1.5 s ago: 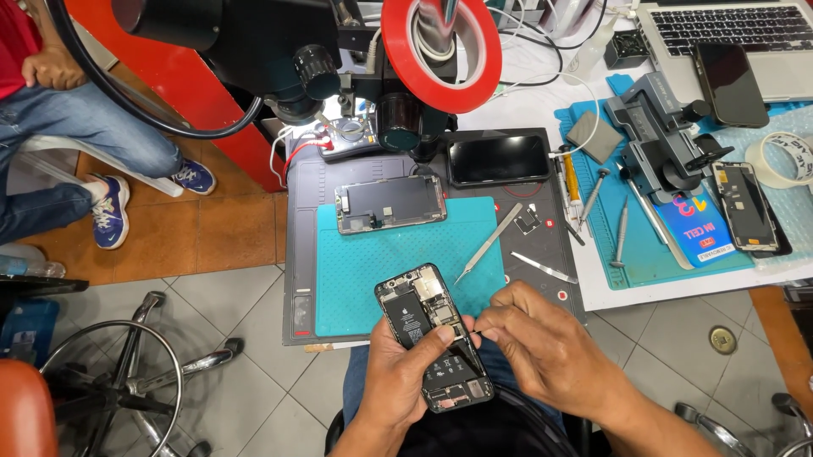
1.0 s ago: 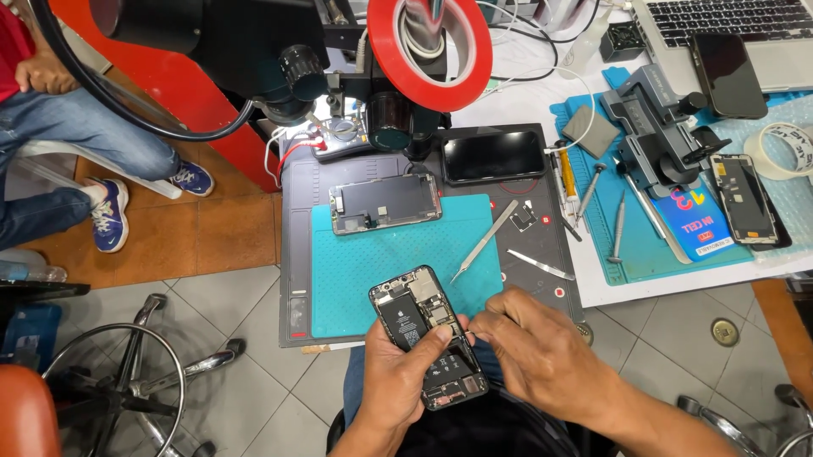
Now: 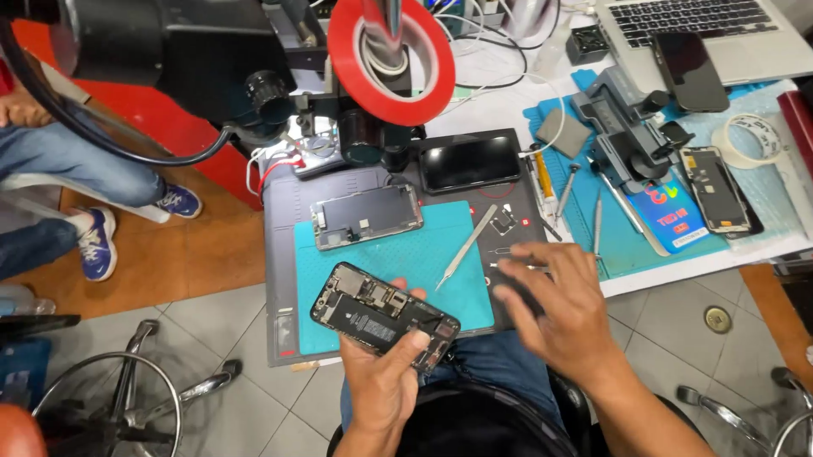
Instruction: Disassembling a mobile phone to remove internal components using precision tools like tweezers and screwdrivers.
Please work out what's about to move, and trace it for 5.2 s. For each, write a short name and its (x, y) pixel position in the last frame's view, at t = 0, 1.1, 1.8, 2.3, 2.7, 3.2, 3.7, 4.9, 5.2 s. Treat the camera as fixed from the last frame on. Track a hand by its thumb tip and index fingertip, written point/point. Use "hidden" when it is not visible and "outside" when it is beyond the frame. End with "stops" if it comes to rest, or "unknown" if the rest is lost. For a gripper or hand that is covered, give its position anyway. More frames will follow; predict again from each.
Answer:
opened phone body with battery: (385, 316) (397, 329) (386, 331) (379, 332) (385, 327) (388, 332) (396, 332) (369, 336) (381, 333)
metal tweezers: (467, 246) (467, 246) (467, 246) (465, 247) (546, 305) (615, 330) (555, 371) (432, 271) (421, 257)
left hand: (422, 333)/(374, 287) (442, 342)/(403, 300) (429, 345)/(382, 296) (425, 345)/(379, 298) (407, 338)/(389, 297) (411, 339)/(385, 300) (423, 336)/(400, 303) (383, 335)/(370, 303) (390, 329)/(378, 298)
right hand: (495, 287)/(503, 266) (484, 329)/(463, 330) (542, 241)/(545, 227) (463, 252)/(460, 246) (539, 302)/(556, 266) (567, 308)/(555, 276) (499, 351)/(509, 345) (432, 283)/(439, 269) (507, 275)/(504, 246)

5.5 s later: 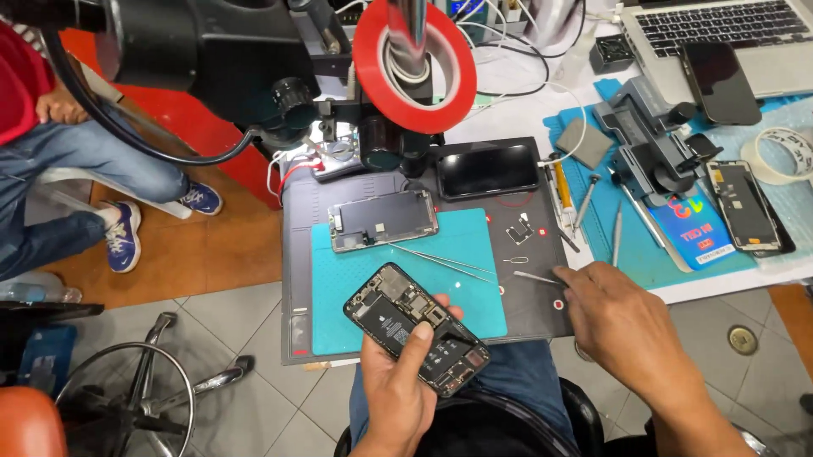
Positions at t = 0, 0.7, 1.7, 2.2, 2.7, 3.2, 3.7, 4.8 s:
opened phone body with battery: (417, 330) (426, 337) (429, 346) (428, 348) (432, 346) stops
flat metal pry blade: (542, 279) (572, 361) (521, 375) (522, 375) (522, 371) (516, 365) stops
left hand: (426, 326)/(414, 294) (481, 358)/(440, 308) (455, 340)/(443, 324) (458, 342)/(451, 330) (458, 339)/(448, 324) (458, 336)/(447, 323) (459, 335)/(448, 322) (463, 339)/(456, 328)
right hand: (573, 297)/(560, 268) (552, 354)/(536, 340) (482, 373)/(494, 364) (484, 370)/(494, 364) (484, 366)/(491, 361) (483, 362)/(487, 360) (482, 364)/(486, 363) (487, 363)/(496, 360)

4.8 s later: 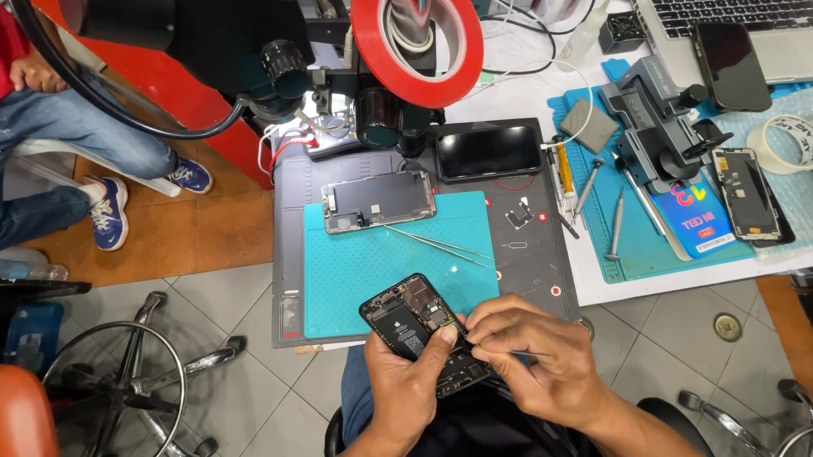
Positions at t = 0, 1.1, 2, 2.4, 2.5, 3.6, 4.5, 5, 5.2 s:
flat metal pry blade: (508, 350) (546, 312) (496, 332) (501, 334) (502, 332) (567, 344) (520, 361) (517, 359) (518, 372)
right hand: (476, 351)/(486, 349) (516, 318)/(508, 314) (482, 331)/(491, 338) (486, 332)/(494, 340) (481, 327)/(485, 334) (559, 340)/(517, 328) (488, 361)/(486, 347) (491, 354)/(486, 345) (487, 354)/(486, 348)

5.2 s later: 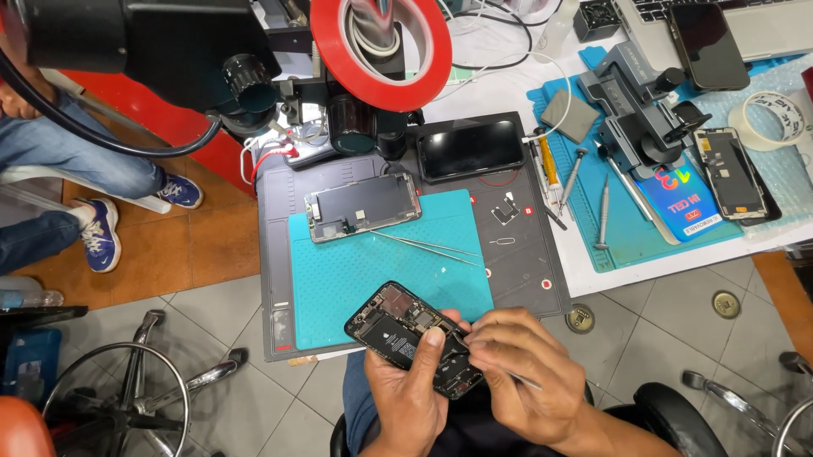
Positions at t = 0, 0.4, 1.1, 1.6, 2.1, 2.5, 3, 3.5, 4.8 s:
flat metal pry blade: (507, 371) (506, 367) (501, 352) (501, 312) (477, 324) (496, 311) (524, 254) (519, 356) (502, 352)
small SIM card tray: hidden hidden hidden hidden (457, 326) (472, 318) (494, 266) stops
left hand: (437, 329)/(431, 313) (440, 325)/(437, 310) (438, 323)/(429, 303) (441, 328)/(421, 311) (443, 329)/(429, 311) (435, 326)/(426, 302) (425, 324)/(414, 302) (427, 322)/(424, 310) (437, 329)/(442, 321)
right hand: (475, 355)/(474, 349) (476, 348)/(480, 340) (476, 344)/(476, 335) (475, 321)/(470, 331) (471, 334)/(477, 333) (496, 322)/(495, 324) (522, 263)/(524, 255) (499, 359)/(493, 340) (489, 351)/(475, 348)

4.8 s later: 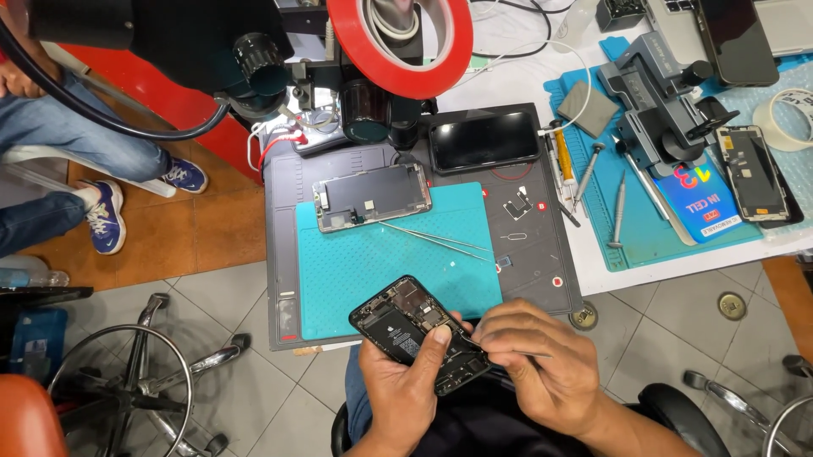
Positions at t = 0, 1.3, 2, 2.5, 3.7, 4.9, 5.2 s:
opened phone body with battery: (420, 335) (424, 337) (429, 330) (429, 324) (432, 325) (432, 333) (438, 337)
flat metal pry blade: (513, 352) (527, 365) (533, 356) (529, 349) (532, 351) (502, 358) (508, 357)
left hand: (446, 325)/(451, 317) (452, 327)/(453, 317) (454, 325)/(442, 305) (452, 318)/(447, 302) (472, 348)/(455, 303) (455, 344)/(439, 298) (457, 347)/(443, 301)
right hand: (501, 350)/(486, 346) (484, 352)/(504, 351) (490, 333)/(511, 334) (488, 328)/(509, 326) (493, 350)/(507, 346) (509, 362)/(491, 358) (507, 356)/(495, 355)

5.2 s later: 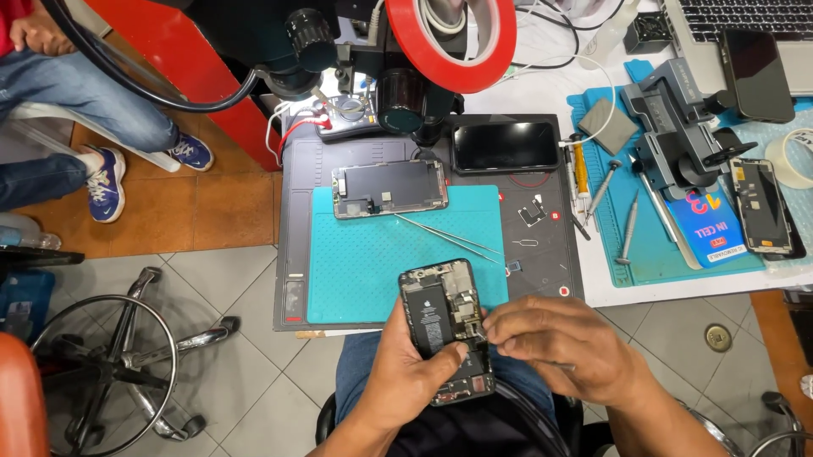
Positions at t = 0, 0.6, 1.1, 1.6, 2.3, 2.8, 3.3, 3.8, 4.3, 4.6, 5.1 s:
opened phone body with battery: (446, 331) (446, 334) (441, 333) (429, 331) (403, 278) (410, 289) (413, 285) (411, 283) (404, 285) stops
flat metal pry blade: (521, 354) (533, 328) (520, 355) (594, 237) (607, 222) (605, 223) (601, 225) stops
yellow-handled screwdriver: (581, 169) (581, 169) (581, 169) (581, 169) (581, 169) (592, 151) (632, 197) (529, 284) (448, 271) (440, 274) (434, 276)
left hand: (464, 343)/(454, 296) (465, 345)/(458, 298) (455, 343)/(448, 299) (443, 328)/(427, 284) (418, 305)/(390, 238) (424, 339)/(409, 249) (428, 322)/(400, 258) stops
right hand: (518, 354)/(506, 351) (511, 338)/(519, 330) (496, 360)/(496, 354) (578, 260)/(596, 235) (604, 228)/(620, 217) (606, 167)/(617, 138) (629, 213)/(642, 243) (508, 297)/(566, 244) (447, 285)/(467, 254) (438, 288)/(453, 264) (433, 290)/(447, 264)

